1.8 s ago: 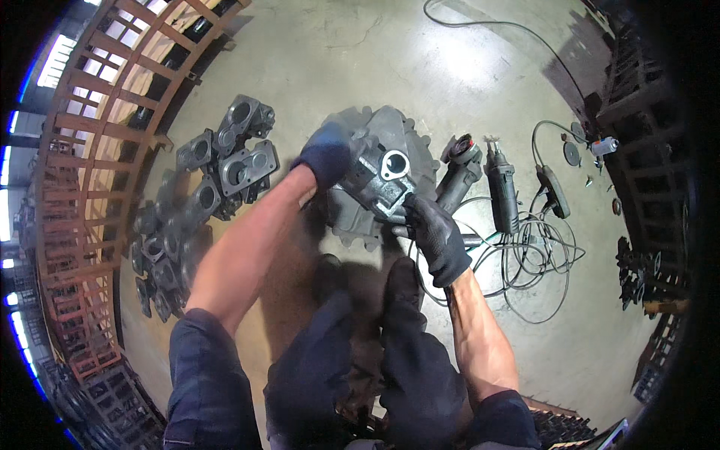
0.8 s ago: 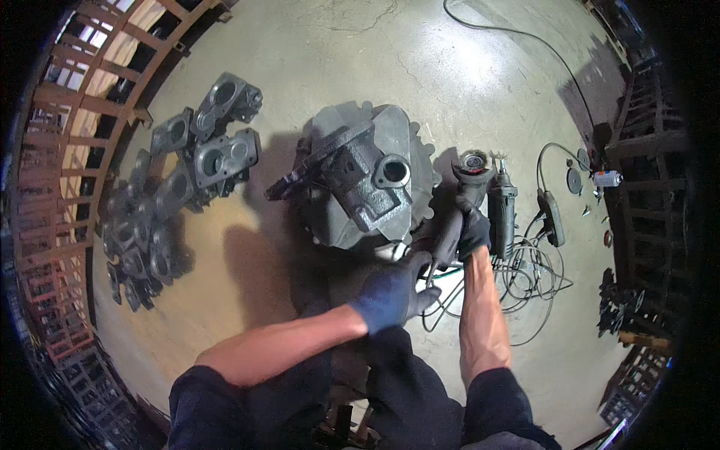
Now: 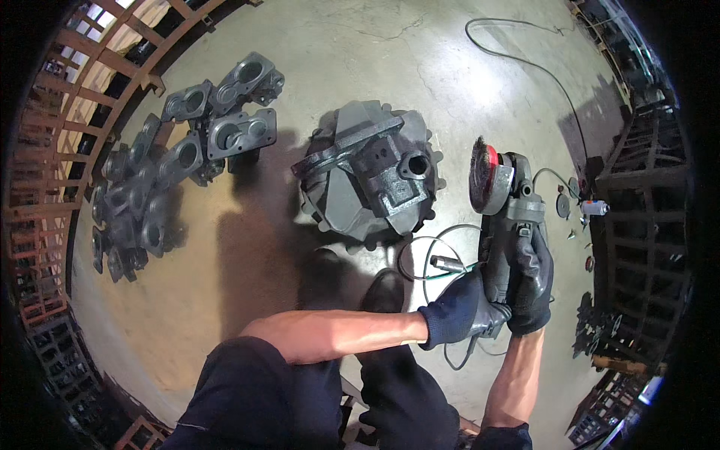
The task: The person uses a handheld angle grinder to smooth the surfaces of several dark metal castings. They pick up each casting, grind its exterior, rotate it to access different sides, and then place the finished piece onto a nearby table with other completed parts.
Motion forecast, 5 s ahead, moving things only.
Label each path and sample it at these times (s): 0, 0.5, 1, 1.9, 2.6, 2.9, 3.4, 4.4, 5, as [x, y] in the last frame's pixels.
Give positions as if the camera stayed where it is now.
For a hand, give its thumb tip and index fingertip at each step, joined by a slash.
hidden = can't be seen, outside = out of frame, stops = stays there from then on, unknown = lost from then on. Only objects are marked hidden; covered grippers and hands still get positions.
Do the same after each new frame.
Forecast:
angle grinder with red wire brush: [509, 225] [506, 224] [490, 210] [476, 198] [466, 194] [463, 181] [465, 189] [463, 177] [481, 200]
left hand: [506, 309]/[499, 279] [506, 312]/[505, 293] [523, 300]/[524, 288] [517, 281]/[524, 258] [523, 282]/[523, 264] [520, 271]/[521, 257] [518, 276]/[520, 264] [515, 273]/[512, 267] [520, 283]/[523, 273]
right hand: [540, 244]/[510, 221] [512, 241]/[511, 227] [486, 254]/[502, 206] [483, 239]/[494, 207] [478, 238]/[489, 207] [476, 230]/[486, 197] [475, 231]/[485, 202] [477, 218]/[486, 190] [487, 241]/[499, 212]

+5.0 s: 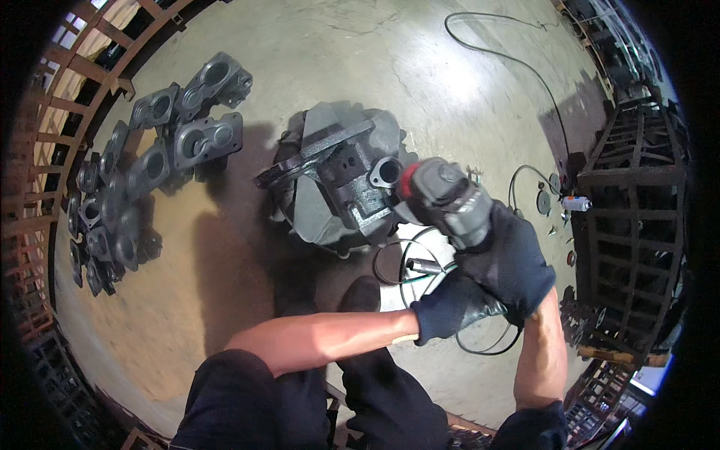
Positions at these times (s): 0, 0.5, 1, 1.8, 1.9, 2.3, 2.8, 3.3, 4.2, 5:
dark metal flanged casting: [343, 175] [343, 175] [343, 175] [357, 175] [356, 178] [358, 183] [362, 183] [358, 185] [354, 177] [364, 186]
angle grinder with red wire brush: [459, 211] [474, 240] [435, 218] [430, 212] stops
small flashlight: [423, 267] [423, 267] [420, 268] [417, 269] [418, 267] [446, 268] [420, 180] [390, 172] [509, 163] [440, 255]
left hand: [500, 293]/[503, 282] [466, 317]/[463, 291] [428, 277]/[427, 256] [355, 148]/[367, 131] [352, 148]/[362, 127] [366, 134]/[365, 134] [370, 132]/[363, 131] [365, 134]/[358, 129] [363, 134]/[365, 125] [399, 206]/[380, 190]
right hand: [465, 255]/[478, 223] [476, 255]/[468, 244] [434, 222]/[427, 218] [424, 268]/[431, 252] [417, 270]/[424, 254] [438, 273]/[443, 276] [433, 204]/[437, 172] [413, 182]/[422, 164] [522, 172]/[513, 168] [435, 294]/[425, 294]

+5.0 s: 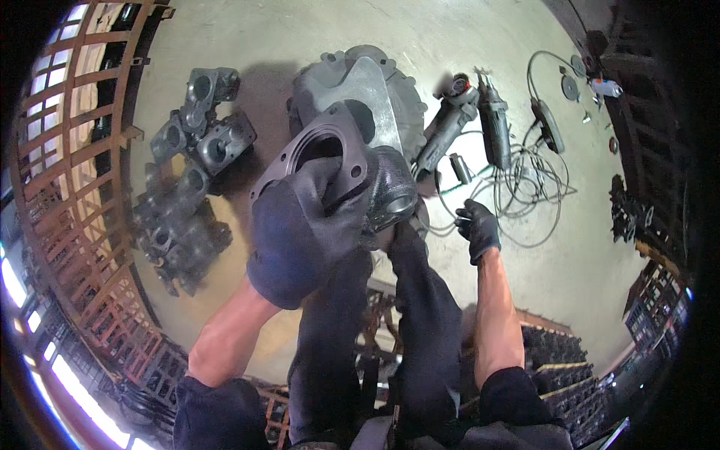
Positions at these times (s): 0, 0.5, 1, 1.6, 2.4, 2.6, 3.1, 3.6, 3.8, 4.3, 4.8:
dark metal flanged casting: [343, 169] outside [498, 415] outside [326, 398] [327, 403] [335, 424] outside outside outside outside

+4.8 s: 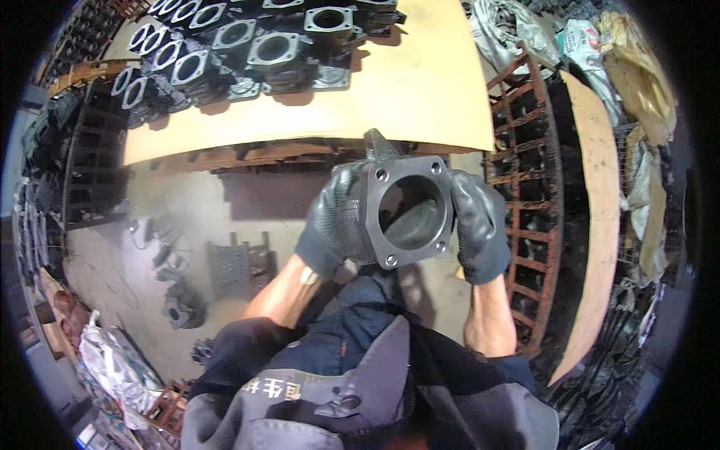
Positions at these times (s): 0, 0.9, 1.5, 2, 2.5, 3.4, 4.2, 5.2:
dark metal flanged casting: [399, 210] [414, 142] [409, 86] [393, 74] [384, 67] [374, 65] [380, 57] [380, 57]
left hand: [340, 172]/[364, 171] [382, 152]/[382, 134] [363, 94]/[377, 93] [363, 106]/[385, 125] [366, 96]/[388, 110] [353, 104]/[365, 109] [339, 75]/[330, 78] [463, 88]/[447, 63]
right hand: [452, 187]/[433, 179] [432, 136]/[430, 127] [431, 97]/[429, 94] [408, 67]/[402, 67] [395, 61]/[387, 60] [383, 49]/[384, 54] [469, 87]/[482, 89] [472, 128]/[461, 128]

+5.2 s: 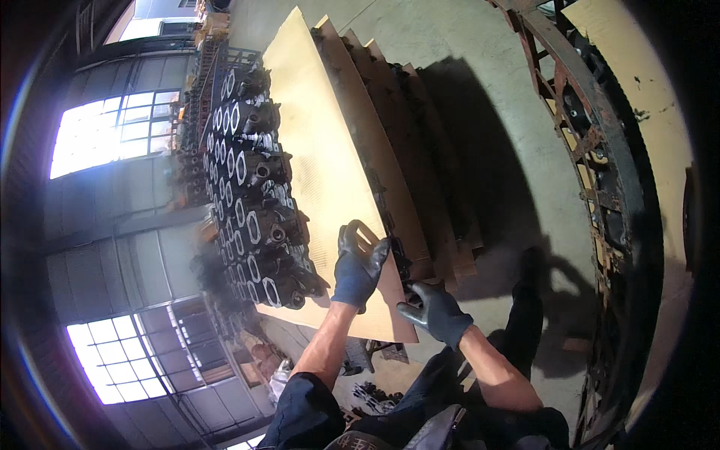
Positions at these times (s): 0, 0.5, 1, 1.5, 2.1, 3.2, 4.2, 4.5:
dark metal flanged casting: hidden hidden hidden [362, 391] [362, 391] [362, 391] [363, 386] [347, 387]
left hand: [387, 245]/[356, 222] [396, 275]/[376, 255] [392, 411]/[398, 409] [426, 445]/[430, 442] [470, 429]/[480, 427] [375, 432]/[383, 431] [365, 385]/[368, 387] [348, 388]/[349, 388]
right hand: [403, 305]/[412, 289] [506, 279]/[507, 273] [544, 283]/[547, 280] [448, 338]/[453, 332] [365, 343]/[366, 342] [311, 363]/[313, 358] [346, 327]/[347, 324] [335, 340]/[337, 336]

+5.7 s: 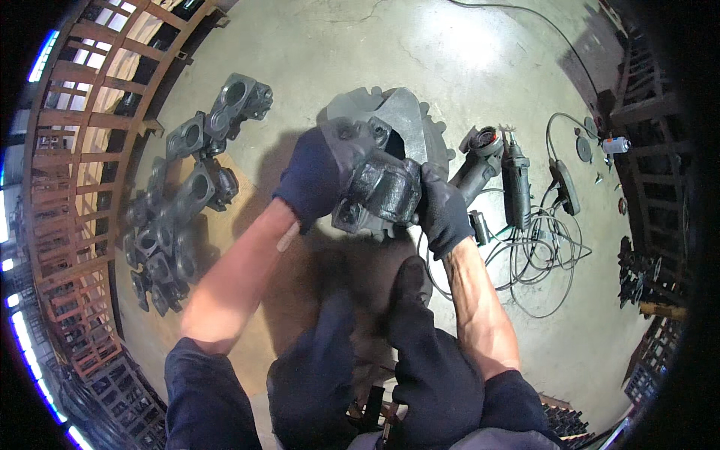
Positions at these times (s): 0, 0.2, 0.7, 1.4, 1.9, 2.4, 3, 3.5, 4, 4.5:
angle grinder with red wire brush: [476, 169] [476, 169] [476, 169] [484, 179] [519, 206] [530, 209] [523, 189] [506, 181] [481, 177] [480, 179]
dark metal flanged casting: [375, 178] [371, 177] [376, 168] [398, 161] [375, 152] stops
left hand: [374, 144]/[358, 138] [361, 169]/[339, 131] [394, 110]/[376, 107] [357, 112]/[345, 110] [471, 229]/[461, 203] [530, 276]/[524, 258] [538, 284]/[538, 251] [545, 278]/[545, 274] [540, 258]/[545, 241] [543, 265]/[546, 243]
right hand: [426, 166]/[406, 186] [417, 166]/[401, 171] [435, 184]/[417, 196] [466, 173]/[466, 182] [514, 221]/[510, 209] [563, 207]/[526, 195] [531, 202]/[526, 189] [502, 232]/[511, 193] [491, 219]/[497, 177] [490, 224]/[498, 178]

